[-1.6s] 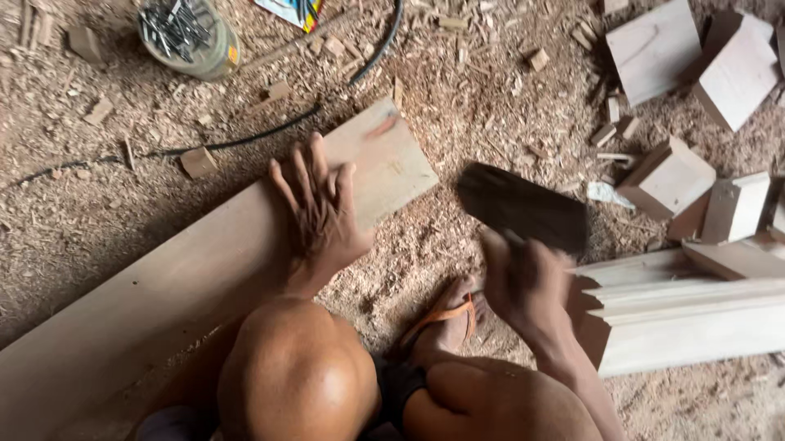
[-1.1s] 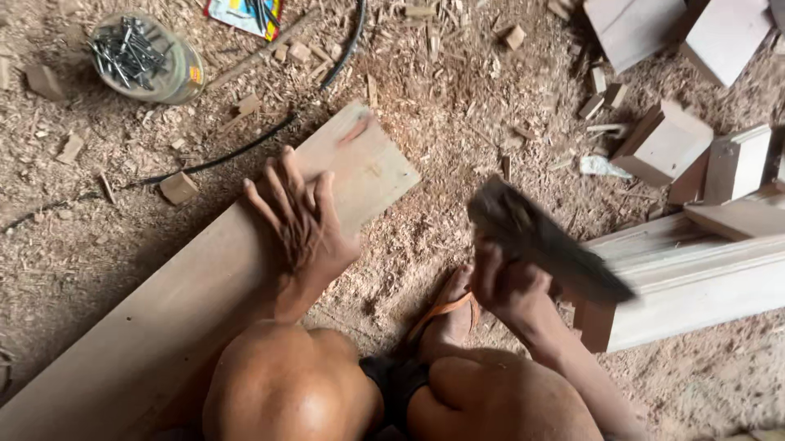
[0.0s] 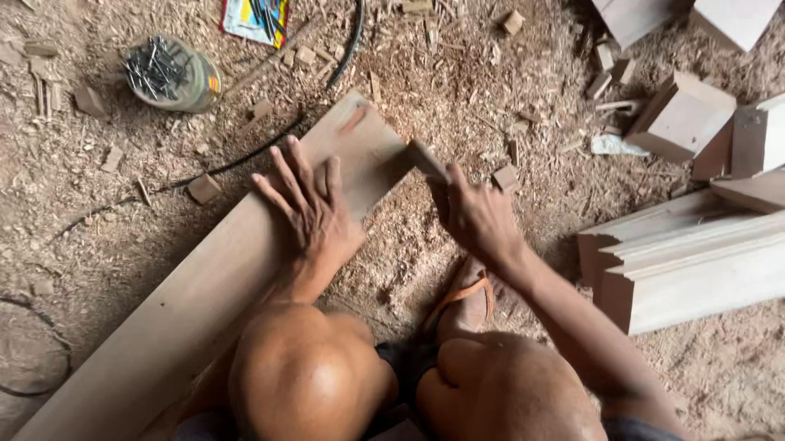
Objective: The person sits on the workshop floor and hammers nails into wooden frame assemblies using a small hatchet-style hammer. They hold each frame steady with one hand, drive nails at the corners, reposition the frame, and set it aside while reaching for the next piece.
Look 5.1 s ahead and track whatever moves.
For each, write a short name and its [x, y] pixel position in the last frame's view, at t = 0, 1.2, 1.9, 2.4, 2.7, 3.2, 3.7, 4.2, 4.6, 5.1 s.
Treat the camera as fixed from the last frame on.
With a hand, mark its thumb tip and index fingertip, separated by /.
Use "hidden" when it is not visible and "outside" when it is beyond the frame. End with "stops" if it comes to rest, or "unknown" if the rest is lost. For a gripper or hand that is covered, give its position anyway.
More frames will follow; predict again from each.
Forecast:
hatchet-style hammer: [439, 175] [468, 261] [471, 259] [474, 258] [476, 256] [479, 251] [490, 286] [478, 247] [459, 146] [404, 114]
long wooden frame assembly: [202, 288] [160, 254] [186, 272] [220, 289] [227, 317] [244, 340] [255, 348] [226, 297] [202, 287] [192, 297]
left hand: [355, 221]/[328, 157] [228, 147]/[230, 99] [281, 199]/[285, 133] [253, 262]/[198, 235] [285, 315]/[239, 300] [321, 354]/[294, 341] [320, 375]/[298, 356] [273, 302]/[221, 263] [297, 141]/[298, 175] [303, 138]/[300, 166]
right hand: [440, 185]/[454, 176] [451, 263]/[457, 276] [455, 259]/[462, 273] [457, 259]/[462, 279] [461, 260]/[466, 273] [466, 261]/[473, 269] [476, 266]/[478, 272] [466, 255]/[471, 264] [448, 160]/[455, 159] [415, 136]/[428, 128]

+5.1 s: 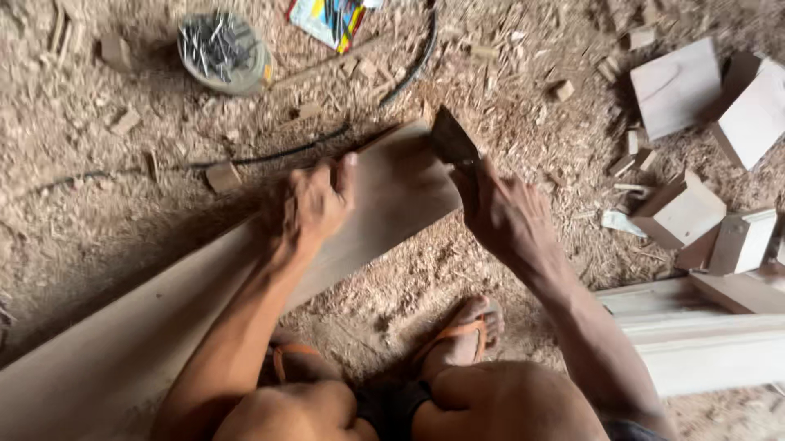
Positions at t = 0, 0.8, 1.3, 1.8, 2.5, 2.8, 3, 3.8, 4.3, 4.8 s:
hatchet-style hammer: [464, 162] [468, 285] [469, 303] stops
long wooden frame assembly: [196, 300] [215, 284] [166, 266] [160, 245] [161, 246] [165, 238] [152, 235] [179, 222] [173, 232] [150, 231]
left hand: [350, 156]/[335, 181] [327, 274]/[312, 226] [193, 226]/[219, 148] [187, 201]/[205, 130] [200, 192]/[204, 131] [204, 185]/[202, 133] [218, 186]/[200, 142] [210, 262]/[245, 248] [203, 249]/[224, 235] [206, 266]/[208, 260]
right hand: [466, 184]/[477, 177] [454, 297]/[458, 301] [513, 300]/[506, 279] outside [618, 282]/[593, 247] [470, 271]/[475, 245] [421, 235]/[419, 207] [250, 143]/[233, 137] [254, 167]/[228, 160] [296, 135]/[250, 112]

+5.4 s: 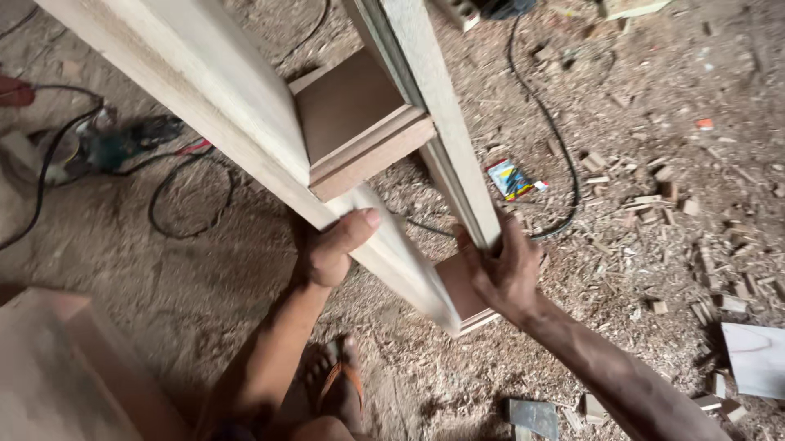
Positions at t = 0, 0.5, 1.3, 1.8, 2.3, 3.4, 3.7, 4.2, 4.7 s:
hatchet-style hammer: [527, 424] [527, 424] [527, 424] outside outside outside outside [586, 320] [550, 271]
long wooden frame assembly: [362, 135] [454, 130] [507, 273] [504, 265] [504, 267] [504, 267] [504, 267] [497, 269] [496, 265]
metal nail: hidden hidden hidden hidden hidden hidden [534, 202] [507, 252] [505, 248]
left hand: [364, 218]/[353, 186] [394, 201]/[360, 65] [458, 301]/[494, 228] [467, 273]/[471, 218] [499, 188]/[495, 189] [518, 195]/[517, 190] [514, 207]/[514, 203] [493, 255]/[489, 255] [500, 260]/[494, 258]
right hand: [468, 227]/[483, 206] [446, 203]/[474, 159] [520, 319]/[502, 307] outside outside outside outside [547, 343]/[555, 341] [527, 286]/[539, 272]

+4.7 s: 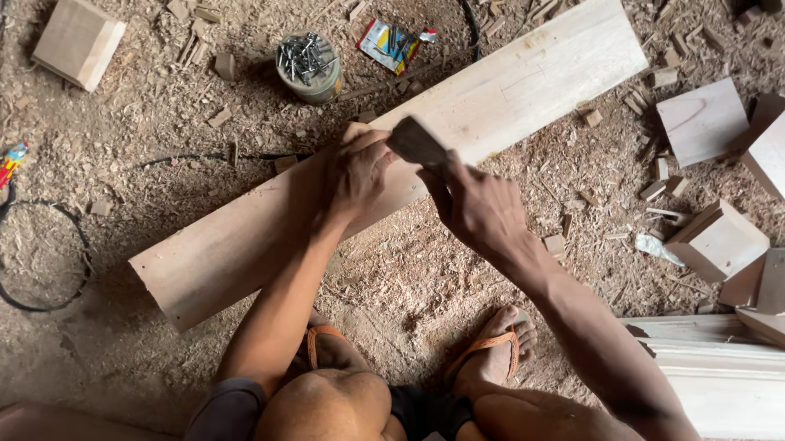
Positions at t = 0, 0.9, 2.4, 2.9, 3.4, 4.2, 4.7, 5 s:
hatchet-style hammer: [434, 163] [443, 142] [430, 123] [426, 151] [407, 175] [462, 154] [443, 125] [409, 135]
long wooden frame assembly: [399, 159] [383, 160] [385, 166] [380, 166] [380, 169] [391, 166] stops
left hand: [401, 150]/[396, 150] [325, 117]/[317, 99] [338, 129]/[331, 160] [335, 123]/[330, 163] [336, 128]/[331, 170] [335, 132]/[330, 162] [336, 136]/[336, 167] [331, 128]/[327, 170]
right hand: [431, 176]/[440, 151] [467, 176]/[477, 166] [474, 159]/[488, 157] [458, 166]/[466, 166] [442, 182]/[449, 178] [477, 202]/[482, 203] [449, 176]/[459, 176] [446, 179]/[462, 175]

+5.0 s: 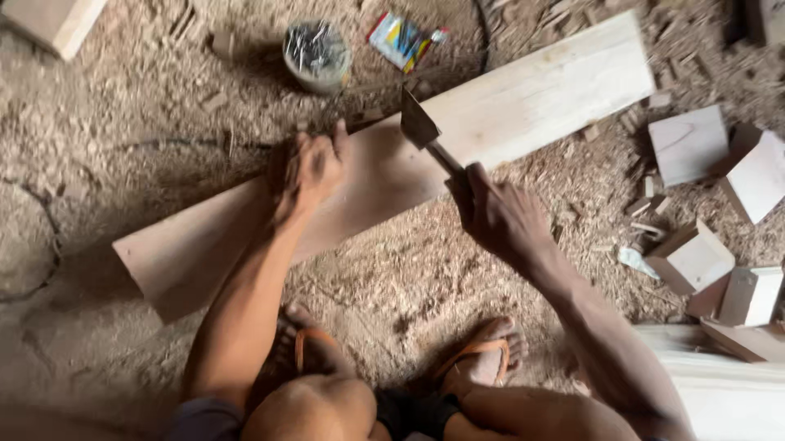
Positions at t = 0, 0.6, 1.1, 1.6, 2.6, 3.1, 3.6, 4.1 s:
hatchet-style hammer: [435, 147] [458, 216] [529, 266] [483, 315] [483, 309] [480, 308] [479, 311] [482, 302]
long wooden frame assembly: [395, 165] [401, 166] [398, 199] [412, 209] [408, 158] [416, 171] stops
left hand: [336, 123]/[328, 166] [351, 131]/[327, 156] [392, 231]/[356, 225] [374, 206]/[368, 156] [370, 176]/[395, 147] [411, 119]/[408, 119] [413, 52]/[410, 46] [404, 108]/[401, 92]
right hand: [454, 187]/[469, 183] [466, 252]/[467, 242] [508, 295]/[511, 292] [478, 349]/[483, 348] [478, 348]/[476, 351] [474, 348]/[474, 350] [473, 349]/[475, 340] [475, 338]/[480, 339]

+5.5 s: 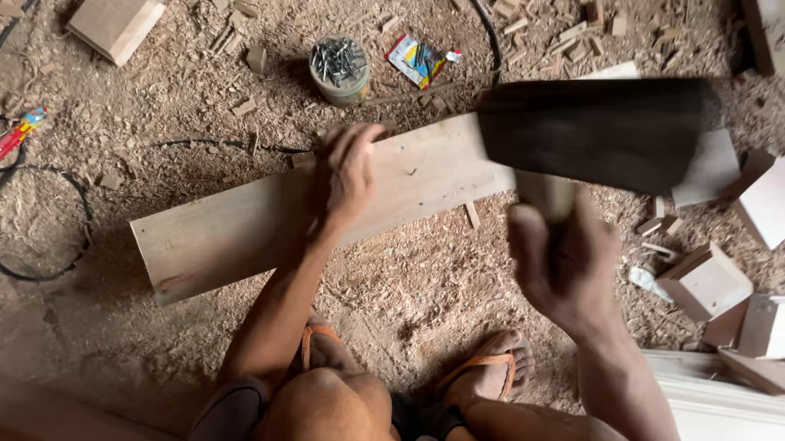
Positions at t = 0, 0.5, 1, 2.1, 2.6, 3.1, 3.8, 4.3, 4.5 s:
hatchet-style hammer: [564, 178] [502, 150] [473, 162] [495, 186] [492, 200] [466, 234] [447, 232] [467, 331] [471, 324]
long wooden frame assembly: [399, 178] [393, 182] [386, 184] [394, 187] [391, 187] [394, 187] [406, 194] [427, 192] [425, 190]
left hand: [370, 147]/[376, 140] [349, 136]/[342, 166] [348, 140]/[347, 171] [353, 142]/[351, 159] [349, 144]/[346, 158] [349, 147]/[344, 159] [352, 160]/[346, 158] [420, 229]/[426, 138] [414, 230]/[427, 137]
right hand: [516, 223]/[521, 216] [506, 200]/[505, 203] [480, 201]/[490, 206] [490, 234]/[495, 236] [478, 231]/[484, 233] [477, 264]/[482, 256] [451, 273]/[463, 272] [465, 357]/[473, 340] [465, 350]/[477, 342]

